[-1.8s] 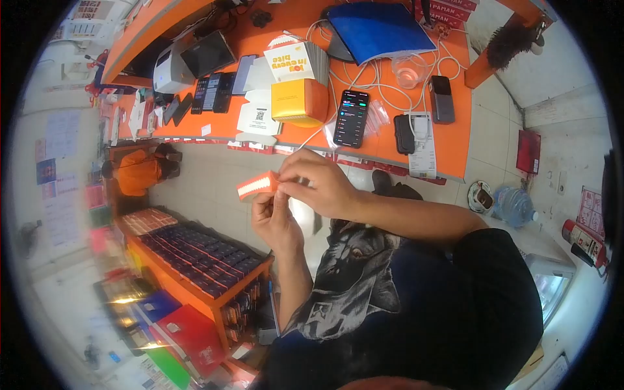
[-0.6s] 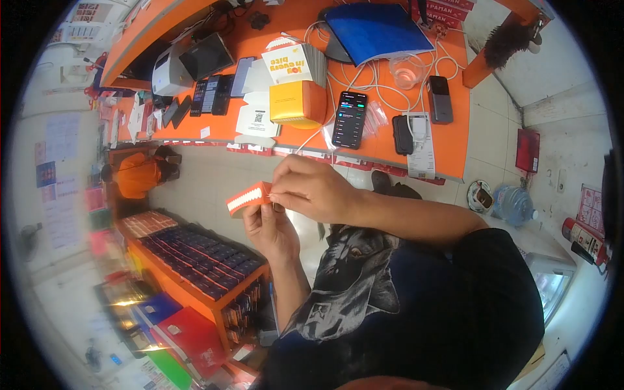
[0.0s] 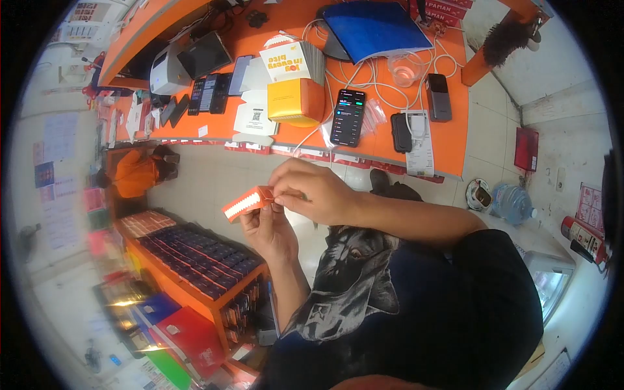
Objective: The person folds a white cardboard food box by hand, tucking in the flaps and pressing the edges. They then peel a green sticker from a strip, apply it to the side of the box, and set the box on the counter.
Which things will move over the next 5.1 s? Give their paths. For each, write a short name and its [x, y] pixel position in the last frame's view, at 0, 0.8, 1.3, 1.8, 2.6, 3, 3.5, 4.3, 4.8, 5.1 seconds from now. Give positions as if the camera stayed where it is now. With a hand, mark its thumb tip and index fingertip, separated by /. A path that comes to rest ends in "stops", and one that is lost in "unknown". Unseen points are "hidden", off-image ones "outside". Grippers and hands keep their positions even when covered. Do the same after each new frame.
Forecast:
white, yellow and orange cardboard food box: [266, 204] [276, 205] [284, 208] [284, 200] [272, 194] [271, 193] [296, 198] [314, 219] [319, 220] [306, 213]
left hand: [264, 203]/[255, 195] [274, 206]/[268, 201] [271, 206]/[266, 202] [283, 200]/[278, 197] [264, 196]/[253, 185] [269, 199]/[260, 190] [246, 205]/[248, 199] [267, 187]/[284, 183] [279, 189]/[284, 184] [283, 195]/[289, 189]
right hand: [283, 200]/[280, 195] [331, 167]/[324, 152] [364, 141]/[358, 122] [297, 205]/[295, 196] [284, 196]/[283, 188] [286, 199]/[285, 191] [297, 171]/[296, 155] [292, 171]/[298, 171] [297, 174]/[304, 177] [300, 177]/[314, 186]

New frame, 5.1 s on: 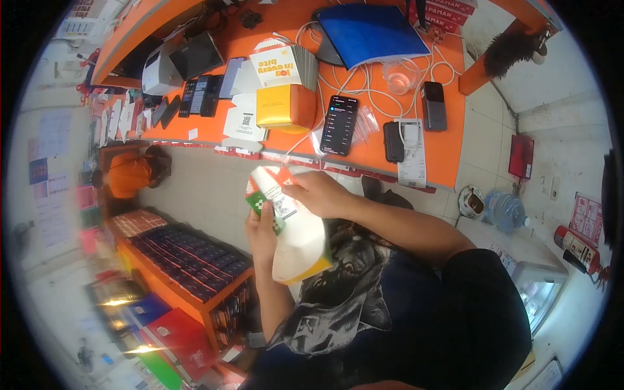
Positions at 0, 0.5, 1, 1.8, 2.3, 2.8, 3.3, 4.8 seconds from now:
white, yellow and orange cardboard food box: [293, 226] [286, 213] [262, 215] [249, 131] [264, 83] [273, 84] [271, 98] [271, 98]
white, yellow and orange cardboard food box: [245, 106] [245, 106] [245, 106] [245, 106] [245, 106] [245, 106] [247, 103] [218, 105]
left hand: [270, 207]/[275, 201] [275, 207]/[275, 199] [262, 222]/[272, 206] [252, 131]/[246, 116] [256, 87]/[250, 79] [265, 83]/[262, 81] [253, 143]/[246, 121] [209, 173]/[205, 167]
right hand: [286, 190]/[301, 198] [290, 197]/[291, 195] [276, 210]/[265, 195] [275, 107]/[265, 103] [268, 83]/[293, 66] [276, 70]/[292, 51] [281, 54]/[293, 52] [208, 145]/[212, 136]

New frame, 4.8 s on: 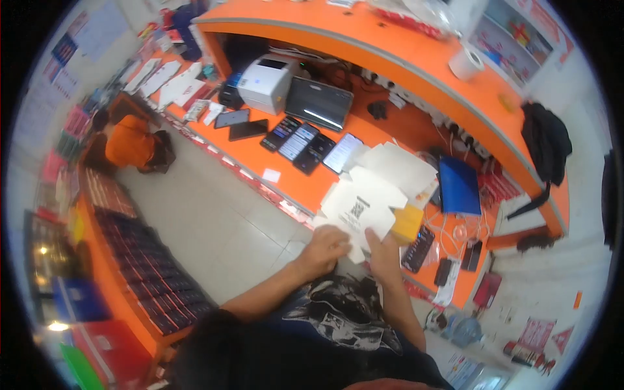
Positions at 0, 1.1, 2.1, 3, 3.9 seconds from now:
white, yellow and orange cardboard food box: [375, 193] [235, 268] [162, 372] [153, 371] [161, 378]
left hand: [339, 249]/[350, 246] [286, 309]/[288, 305] [177, 373]/[175, 371] stops
right hand: [370, 230]/[366, 221] [298, 300]/[295, 298] [172, 374]/[172, 372] [164, 370]/[165, 366] [170, 370]/[170, 368]

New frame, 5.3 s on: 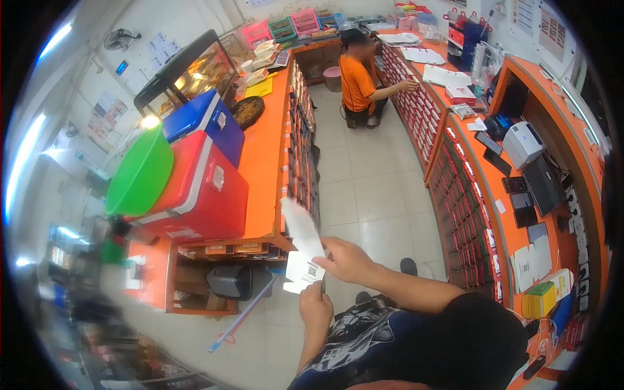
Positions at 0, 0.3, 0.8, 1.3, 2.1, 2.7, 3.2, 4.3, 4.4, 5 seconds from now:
white, yellow and orange cardboard food box: [304, 249] [303, 246] [301, 254] [313, 282] [314, 279] [314, 277] [314, 276] [308, 284] stops
left hand: [322, 296]/[322, 286] [326, 284]/[317, 275] [321, 271]/[319, 270] [320, 282]/[322, 281] [325, 280]/[327, 280] [324, 277]/[326, 279] [318, 279]/[317, 275] stops
right hand: [321, 252]/[320, 242] [325, 247]/[319, 247] [330, 255]/[324, 250] [328, 277]/[329, 273] [331, 274]/[334, 272] [327, 272]/[329, 272] [323, 274]/[323, 275] [321, 286]/[322, 284] [321, 287]/[322, 284] [324, 285]/[324, 278]

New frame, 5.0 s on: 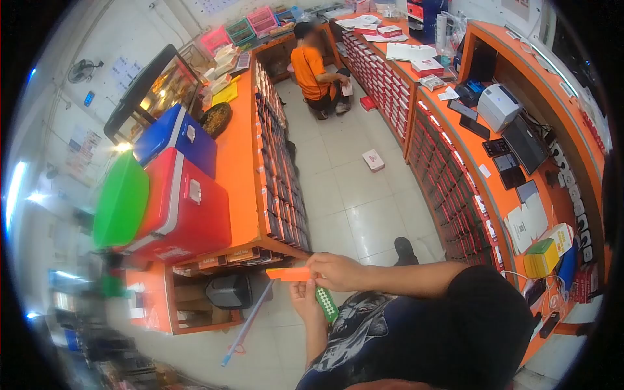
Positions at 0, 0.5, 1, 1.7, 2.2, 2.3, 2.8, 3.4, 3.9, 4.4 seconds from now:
white, yellow and orange cardboard food box: [302, 280] [302, 272] [297, 273] [299, 269] [294, 274] [290, 273] [287, 273] [288, 270] [309, 258] [353, 242]
left hand: [310, 279]/[303, 274] [318, 278]/[303, 269] [279, 277]/[278, 270] [296, 267]/[296, 270] [293, 269]/[286, 267] [292, 271]/[284, 268] [286, 269]/[281, 266] [291, 265]/[285, 262] [312, 257]/[308, 251] [356, 241]/[353, 233]
right hand: [316, 280]/[315, 274] [303, 280]/[289, 262] [307, 277]/[296, 268] [302, 262]/[299, 261] [300, 266]/[296, 263] [298, 267]/[294, 262] [298, 269]/[294, 263] [300, 263]/[298, 257] [320, 251]/[318, 250] [368, 239]/[366, 237]

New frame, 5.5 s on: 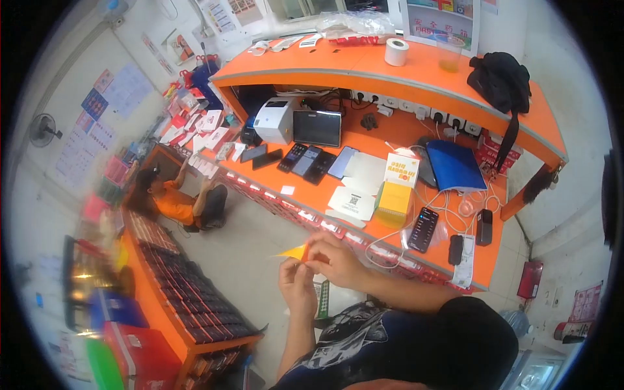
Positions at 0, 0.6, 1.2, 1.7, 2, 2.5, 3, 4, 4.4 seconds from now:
white, yellow and orange cardboard food box: [306, 263] [311, 251] [290, 264] [323, 263] [318, 264] [314, 265] [291, 286] [278, 291] [272, 290]
left hand: [302, 266]/[295, 261] [311, 255]/[305, 252] [308, 274]/[305, 273] [335, 303]/[335, 300] [326, 308]/[326, 307] [341, 287]/[328, 277] [317, 266]/[325, 261] [312, 284]/[308, 281] [312, 283]/[309, 276]
right hand: [311, 263]/[312, 259] [321, 259]/[317, 232] [317, 255]/[311, 236] [327, 259]/[322, 253] [353, 266]/[358, 272] [338, 257]/[334, 253] [325, 260]/[323, 254] [314, 277]/[315, 280] [313, 281]/[314, 283]

